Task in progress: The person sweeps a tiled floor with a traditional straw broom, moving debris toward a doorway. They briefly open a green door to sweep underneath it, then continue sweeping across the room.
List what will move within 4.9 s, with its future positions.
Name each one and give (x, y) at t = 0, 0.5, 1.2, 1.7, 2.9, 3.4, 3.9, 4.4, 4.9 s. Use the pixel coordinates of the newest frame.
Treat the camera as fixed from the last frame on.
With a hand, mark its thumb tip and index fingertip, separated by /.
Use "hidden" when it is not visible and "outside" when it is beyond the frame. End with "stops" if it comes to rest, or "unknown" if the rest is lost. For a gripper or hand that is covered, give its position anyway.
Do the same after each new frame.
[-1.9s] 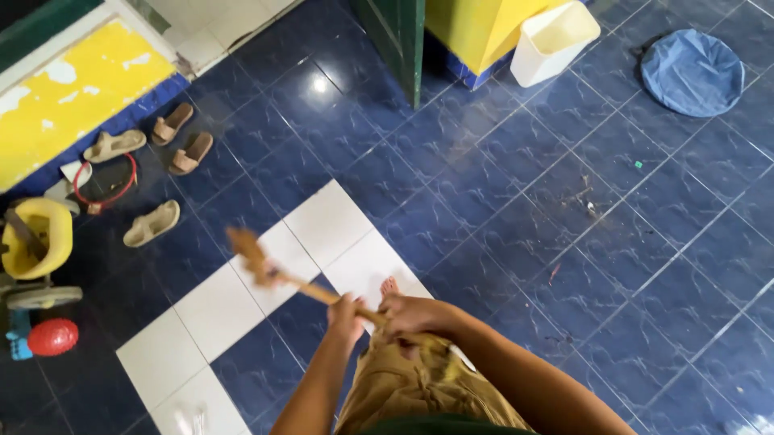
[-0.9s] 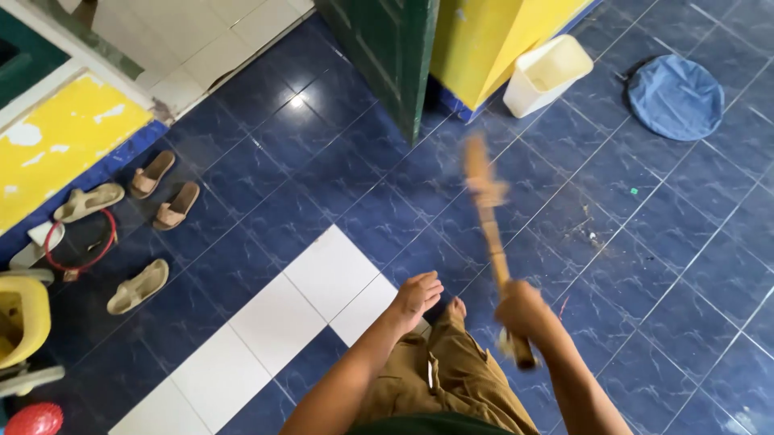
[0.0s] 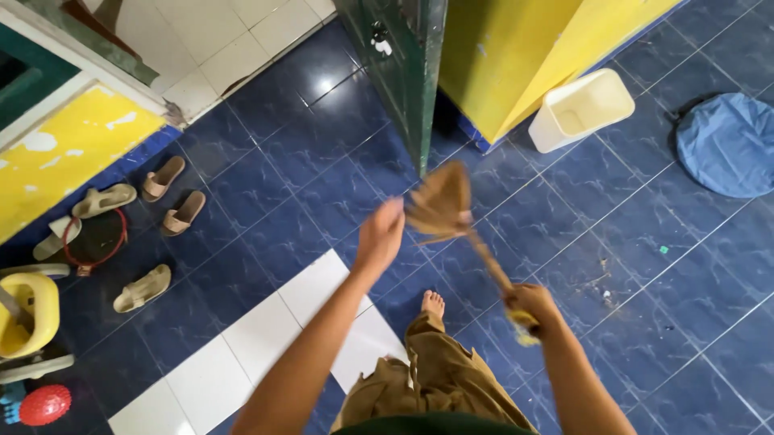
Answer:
straw broom with bamboo handle: (478, 245) (539, 218) (433, 124) (371, 113) outside (395, 50) (377, 98) (431, 152) (374, 128)
green wooden door: (397, 66) (380, 3) outside outside outside outside outside outside outside
left hand: (403, 214)/(402, 202) outside outside outside outside (368, 50)/(371, 33) (413, 125)/(406, 143) (249, 96)/(179, 104) (144, 49)/(116, 58)
right hand: (510, 286)/(510, 284) (560, 304)/(564, 276) (445, 170)/(447, 149) (358, 99)/(362, 98) (346, 45)/(344, 48) (407, 87)/(411, 97) (398, 183)/(395, 187) (429, 195)/(432, 200) (411, 168)/(403, 167)

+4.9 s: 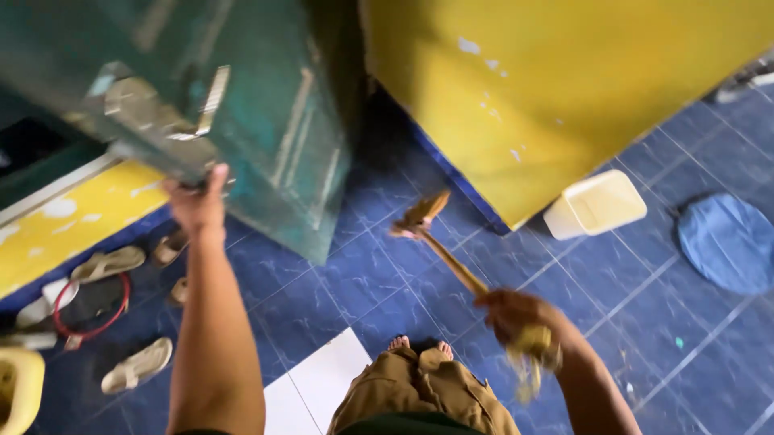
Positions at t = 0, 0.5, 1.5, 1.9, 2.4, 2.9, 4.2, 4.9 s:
straw broom with bamboo handle: (447, 259) (378, 224) (531, 305) (516, 319) (500, 270) (560, 299) (631, 348) outside
green wooden door: (224, 103) (273, 75) (491, 85) (506, 76) (503, 75) (498, 73) (507, 152) (507, 152)
left hand: (220, 166)/(187, 171) (320, 189)/(280, 186) (561, 159)/(523, 164) (609, 126)/(566, 138) (575, 152)/(565, 131) (565, 156)/(562, 136) outside/(652, 408) outside
right hand: (489, 306)/(478, 302) (378, 167)/(369, 200) (540, 345)/(531, 344) (533, 368)/(536, 366) (518, 320)/(508, 309) (573, 365)/(574, 364) (614, 408)/(627, 408) outside

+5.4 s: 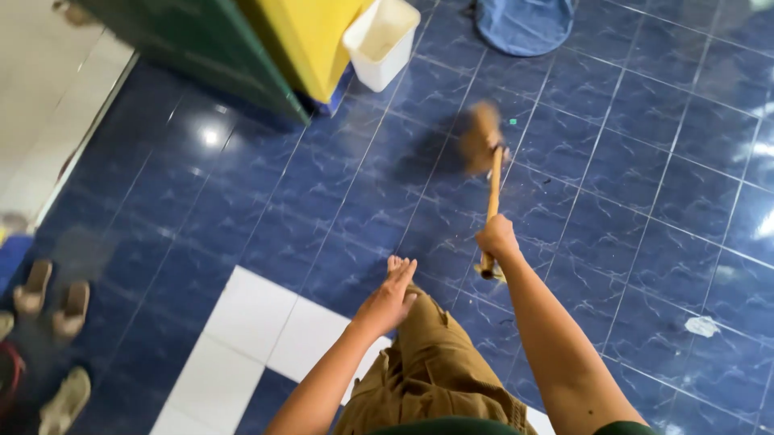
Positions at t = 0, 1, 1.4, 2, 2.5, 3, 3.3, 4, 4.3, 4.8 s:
straw broom with bamboo handle: (495, 191) (505, 316) (652, 222) outside (607, 395) outside outside (758, 281) outside outside
left hand: (412, 296)/(413, 261) (566, 368)/(558, 335) (680, 383)/(651, 334) outside outside outside outside outside outside outside
right hand: (481, 234)/(492, 230) (578, 351)/(569, 345) (681, 286)/(666, 282) outside (711, 426)/(697, 424) outside outside outside outside outside

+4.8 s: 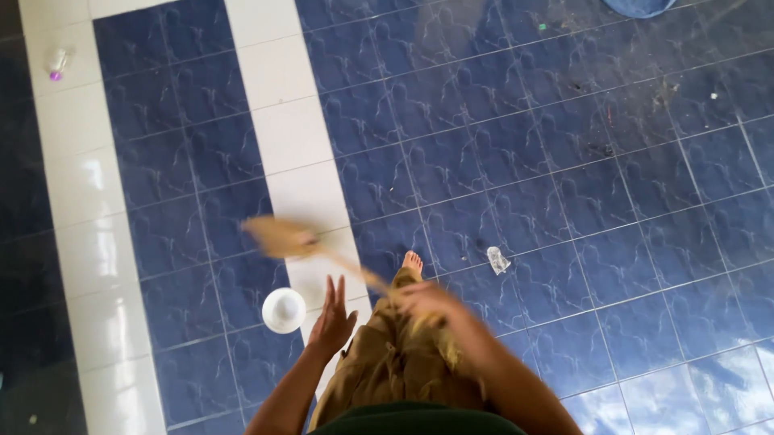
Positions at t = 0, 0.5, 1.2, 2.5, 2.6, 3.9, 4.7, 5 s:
straw broom with bamboo handle: (345, 262) (536, 204) (503, 309) (347, 431) (365, 434) (421, 416) (722, 434) outside
left hand: (355, 315)/(343, 277) (432, 306)/(425, 272) (480, 331)/(474, 344) (416, 419)/(408, 427) (424, 412)/(417, 417) (465, 392)/(468, 394) outside/(634, 424) outside
right hand: (418, 325)/(397, 290) (493, 283)/(503, 271) (575, 365)/(565, 349) outside outside/(426, 431) (505, 432)/(494, 415) outside outside

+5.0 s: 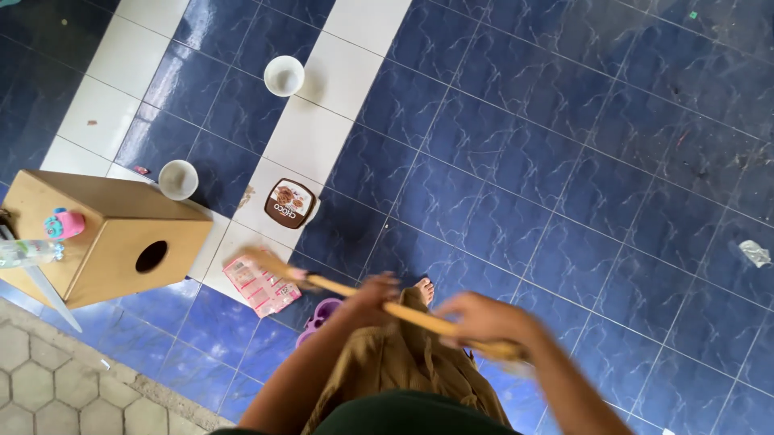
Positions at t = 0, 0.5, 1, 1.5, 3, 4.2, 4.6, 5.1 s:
straw broom with bamboo handle: (363, 297) (341, 282) (383, 336) (364, 328) (357, 292) (300, 230) (253, 253) (313, 217)
pink plastic packet: (261, 283) (251, 264) (278, 282) (276, 323) stops
brown Choco tub: (290, 203) (290, 203) (290, 203) (290, 203) (290, 203) (290, 203) (222, 244) (94, 294)
left hand: (397, 316)/(394, 305) (368, 328)/(366, 294) (403, 356)/(424, 324) (410, 325)/(413, 301) (381, 365)/(381, 334) (340, 277)/(339, 271) (297, 297)/(293, 287) (333, 285)/(343, 265)
right hand: (451, 342)/(431, 335) (408, 315)/(401, 319) outside/(464, 398) outside/(464, 396) (411, 341)/(413, 328) (332, 316)/(334, 283) (295, 312)/(290, 296) (345, 289)/(352, 274)

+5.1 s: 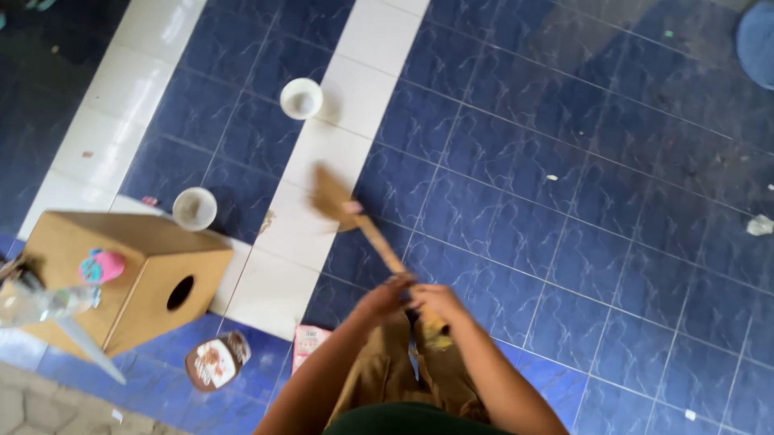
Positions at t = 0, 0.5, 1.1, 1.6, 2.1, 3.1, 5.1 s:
straw broom with bamboo handle: (375, 238) (524, 259) (292, 191) (527, 212) (366, 137) (565, 261) (464, 371)
left hand: (409, 304)/(414, 284) (458, 315)/(482, 266) (324, 231)/(322, 207) (435, 279)/(446, 234) (391, 226)/(383, 181) (547, 310)/(580, 292) (658, 372)/(632, 415)
right hand: (412, 307)/(414, 291) (497, 335)/(502, 319) (332, 236)/(332, 232) (481, 279)/(489, 275) (393, 193)/(388, 189) (619, 399)/(605, 369) (468, 353)/(456, 355)

